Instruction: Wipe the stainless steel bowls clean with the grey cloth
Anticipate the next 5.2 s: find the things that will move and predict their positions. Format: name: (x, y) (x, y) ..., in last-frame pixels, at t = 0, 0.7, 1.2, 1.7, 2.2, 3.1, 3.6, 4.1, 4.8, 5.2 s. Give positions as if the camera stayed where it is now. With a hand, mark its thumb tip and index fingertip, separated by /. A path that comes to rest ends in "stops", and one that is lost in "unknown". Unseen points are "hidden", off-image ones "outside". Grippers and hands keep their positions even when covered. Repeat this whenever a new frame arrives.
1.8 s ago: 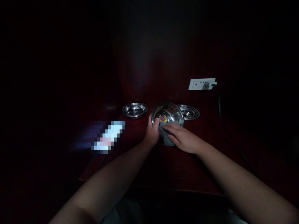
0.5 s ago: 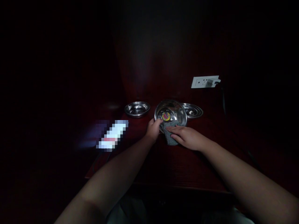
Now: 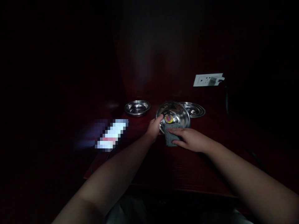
grey cloth: (172, 134) (171, 130) (171, 127) (171, 127) (169, 128) (171, 129) (170, 130) (172, 131) stops
left hand: (163, 115)/(166, 119) (167, 123)/(166, 114) (164, 121)/(164, 114) (168, 120)/(164, 112) (163, 121)/(162, 114) (167, 122)/(164, 113) (165, 124)/(164, 113) (166, 124)/(164, 113) (166, 125)/(164, 115) (166, 124)/(166, 116)
right hand: (173, 142)/(166, 130) (173, 136)/(165, 127) (171, 135)/(165, 127) (172, 134)/(166, 128) (171, 135)/(165, 127) (174, 135)/(167, 129) (173, 135)/(167, 128) (177, 138)/(166, 130) stops

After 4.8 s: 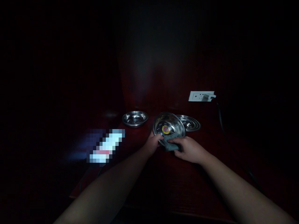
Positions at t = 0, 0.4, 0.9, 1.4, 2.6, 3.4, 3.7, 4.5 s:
left hand: (163, 138)/(162, 127) (162, 137)/(163, 129) (163, 138)/(162, 127) (163, 129)/(166, 127) (167, 135)/(166, 126) stops
right hand: (176, 151)/(167, 143) (174, 152)/(164, 145) (176, 152)/(167, 145) (169, 151)/(160, 140) (174, 151)/(163, 142) (171, 149)/(164, 139) stops

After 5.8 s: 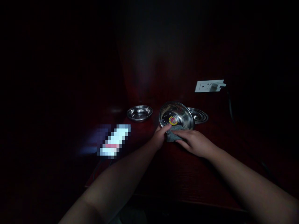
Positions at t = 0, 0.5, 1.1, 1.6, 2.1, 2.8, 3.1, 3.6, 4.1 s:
grey cloth: (173, 134) (173, 135) (173, 137) (173, 138) (173, 138) (174, 136) (174, 136) (173, 137) (179, 139)
right hand: (177, 141)/(170, 133) (177, 142)/(170, 134) (177, 143)/(170, 134) (177, 144)/(170, 134) (178, 145)/(170, 134) (179, 144)/(170, 134) (179, 143)/(170, 134) (177, 144)/(170, 134) (179, 136)/(179, 140)

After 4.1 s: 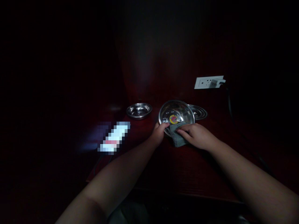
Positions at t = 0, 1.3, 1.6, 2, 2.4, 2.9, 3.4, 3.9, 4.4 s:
left hand: (168, 124)/(170, 121) (168, 124)/(169, 122) (167, 123)/(169, 122) (169, 124)/(169, 123) (169, 124)/(170, 122) (169, 124)/(171, 122) (170, 125)/(171, 121) (169, 122)/(171, 121) (169, 121)/(176, 122)
right hand: (178, 132)/(178, 136) (179, 134)/(178, 135) (178, 135)/(178, 137) (179, 134)/(180, 137) (178, 136)/(176, 137) (178, 135)/(177, 137) (179, 133)/(177, 133) (180, 133)/(177, 129) (179, 136)/(176, 131)

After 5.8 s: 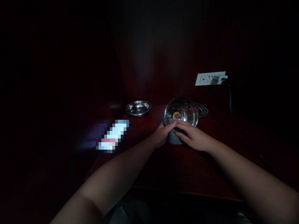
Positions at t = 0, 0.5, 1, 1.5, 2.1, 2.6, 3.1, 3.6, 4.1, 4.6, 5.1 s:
right hand: (176, 134)/(168, 126) (179, 134)/(172, 132) (179, 132)/(176, 130) (179, 133)/(176, 131) (178, 133)/(175, 133) (178, 133)/(176, 133) (178, 133)/(176, 133) (178, 135)/(172, 133) (178, 134)/(175, 133) stops

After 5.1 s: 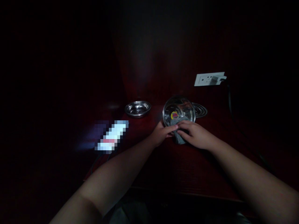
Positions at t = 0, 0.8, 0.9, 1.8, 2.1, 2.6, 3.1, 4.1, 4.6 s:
steel bowl with yellow sticker: (179, 113) (181, 115) (181, 116) (178, 117) (178, 117) (177, 119) stops
grey cloth: (180, 134) (181, 137) (182, 139) (177, 139) (174, 135) (178, 137) (176, 134) (175, 131) (173, 133)
left hand: (178, 127)/(177, 120) (182, 133)/(179, 122) (183, 134)/(179, 122) (178, 131)/(174, 122) (175, 128)/(172, 120) (171, 128)/(165, 120) (168, 127)/(166, 122) (168, 126)/(172, 124) (168, 128)/(170, 126)
right hand: (178, 132)/(175, 132) (178, 132)/(176, 133) (178, 133)/(176, 133) (174, 132)/(172, 133) (173, 137)/(170, 134) (172, 150)/(170, 134) (174, 146)/(174, 135) (173, 143)/(170, 135) (172, 142)/(165, 135)

